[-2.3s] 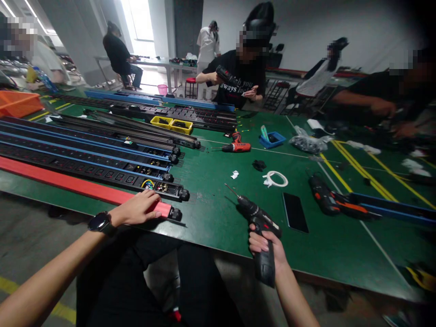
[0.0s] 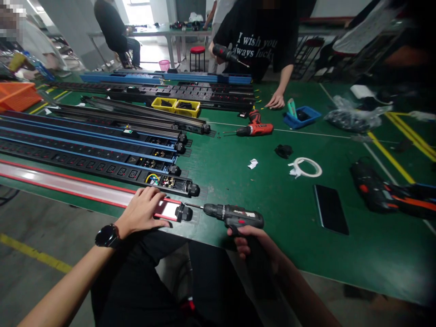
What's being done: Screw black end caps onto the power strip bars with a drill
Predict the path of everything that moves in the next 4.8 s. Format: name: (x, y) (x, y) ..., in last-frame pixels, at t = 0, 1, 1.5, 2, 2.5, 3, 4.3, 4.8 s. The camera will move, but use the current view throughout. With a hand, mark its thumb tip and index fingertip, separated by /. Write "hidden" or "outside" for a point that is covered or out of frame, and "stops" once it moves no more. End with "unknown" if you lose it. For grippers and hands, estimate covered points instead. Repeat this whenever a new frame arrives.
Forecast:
black cordless drill: (240, 223) (237, 221) (236, 221) (237, 222) (239, 221) (258, 226) (287, 228) (290, 226)
long red power strip bar: (80, 189) (83, 189) (83, 189) (85, 189) (83, 188) (86, 189) (73, 193) (69, 191)
left hand: (170, 225)/(168, 198) (181, 225)/(180, 204) (181, 226)/(180, 203) (181, 225)/(181, 203) (182, 225)/(181, 201) (189, 215)/(190, 198) (191, 225)/(193, 214) (238, 222)/(234, 216)
right hand: (238, 230)/(232, 231) (239, 229)/(233, 222) (237, 229)/(232, 223) (236, 228)/(233, 227) (239, 227)/(234, 225) (260, 236)/(251, 239) (291, 233)/(279, 228) (293, 234)/(282, 227)

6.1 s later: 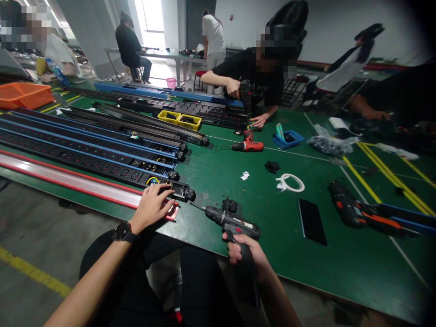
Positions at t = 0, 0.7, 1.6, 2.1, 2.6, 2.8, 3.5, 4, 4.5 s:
black cordless drill: (236, 231) (233, 226) (233, 227) (233, 225) (232, 225) (232, 223) (235, 225) (259, 240) (275, 248)
left hand: (173, 201)/(175, 192) (182, 190)/(185, 182) (183, 191)/(185, 183) (182, 190)/(184, 182) (182, 190)/(185, 183) (183, 190)/(186, 183) (182, 190)/(186, 183) (203, 209)/(200, 207) (218, 185)/(215, 183)
right hand: (234, 236)/(227, 236) (232, 234)/(225, 234) (232, 232)/(223, 233) (231, 231)/(224, 232) (231, 229)/(225, 231) (233, 228)/(226, 229) (235, 230)/(229, 231) (261, 249)/(255, 253) (276, 257)/(274, 267)

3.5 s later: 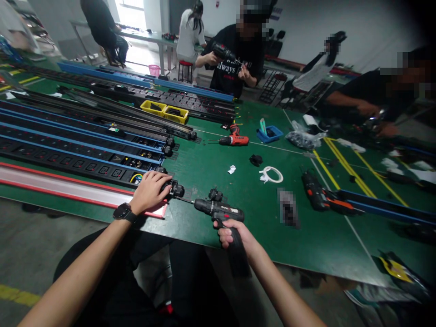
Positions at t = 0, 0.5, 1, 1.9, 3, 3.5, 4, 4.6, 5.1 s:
black cordless drill: (224, 218) (246, 230) (260, 237) (228, 205) stops
left hand: (170, 187)/(174, 179) (193, 205)/(189, 203) (208, 180)/(204, 178) (174, 200)/(176, 185) stops
right hand: (224, 223)/(219, 224) (249, 239)/(243, 243) (262, 245)/(259, 253) (226, 211)/(221, 212) (223, 211)/(218, 213) (224, 211)/(218, 213) (224, 211)/(218, 213) stops

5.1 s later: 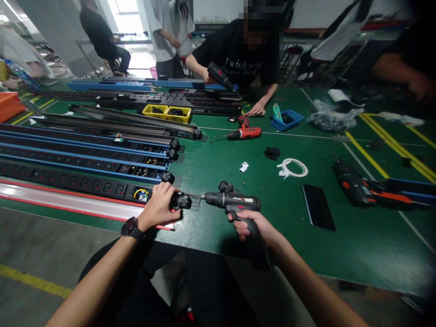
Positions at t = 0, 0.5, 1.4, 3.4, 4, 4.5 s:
black cordless drill: (238, 208) (256, 217) (259, 219) (263, 220) (266, 216) (263, 216)
black end cap: (185, 202) (186, 198) (193, 202) (189, 202) (205, 190) (211, 180)
left hand: (179, 209)/(180, 194) (187, 195)/(183, 197) (194, 193)/(193, 187) (189, 217)/(188, 201) (211, 205)/(205, 191) (216, 196)/(217, 175)
right hand: (238, 215)/(233, 217) (260, 225)/(252, 228) (265, 224)/(254, 225) (265, 225)/(254, 224) (268, 223)/(258, 219) unknown

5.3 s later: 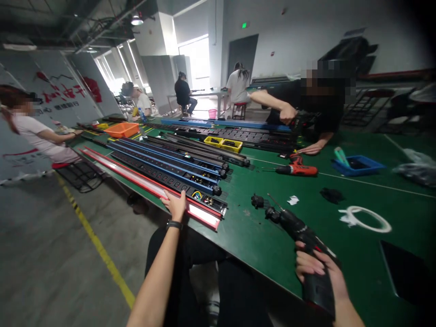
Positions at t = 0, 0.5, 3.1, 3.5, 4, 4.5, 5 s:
black cordless drill: (308, 245) (304, 240) (309, 246) (309, 247) (312, 248) (316, 253) (324, 263)
long red power strip bar: (144, 182) (143, 181) (148, 178) (146, 178) (162, 190) (166, 193) (171, 196)
left hand: (183, 192)/(164, 192) (186, 191)/(169, 188) (219, 214)/(219, 201) (195, 207)/(174, 200) (186, 208)/(170, 201) (186, 204)/(169, 198) (186, 204)/(169, 198)
right hand: (313, 254)/(304, 244) (311, 253)/(307, 241) (313, 252)/(306, 250) (312, 253)/(306, 249) (317, 252)/(305, 247) (318, 257)/(305, 251) (318, 267)/(305, 258)

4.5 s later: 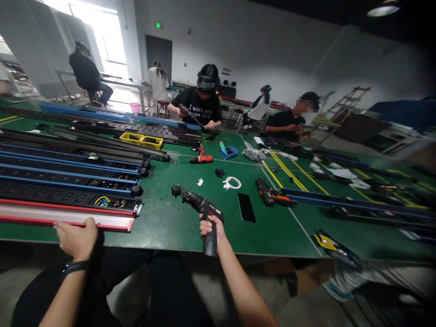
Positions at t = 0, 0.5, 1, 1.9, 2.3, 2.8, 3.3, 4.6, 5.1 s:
black cordless drill: (208, 214) (210, 220) (220, 217) (221, 214) (219, 213) (217, 216) hidden (218, 215) (217, 215)
long red power strip bar: (44, 215) (59, 218) (49, 209) (83, 182) stops
black end cap: (176, 190) (176, 190) (176, 190) (176, 190) (176, 190) (176, 190) (176, 190) (178, 191) (164, 193)
left hand: (91, 219)/(57, 221) (91, 219)/(56, 221) (91, 219)/(65, 216) (177, 200)/(179, 194) (171, 197)/(171, 190) (172, 199)/(172, 194) (178, 202)/(177, 201) (178, 193)/(179, 185) (165, 195)/(164, 189)
right hand: (208, 217)/(203, 217) (207, 224)/(202, 222) (219, 221)/(213, 220) (220, 219)/(213, 217) (219, 218)/(212, 218) (217, 222)/(210, 223) unknown

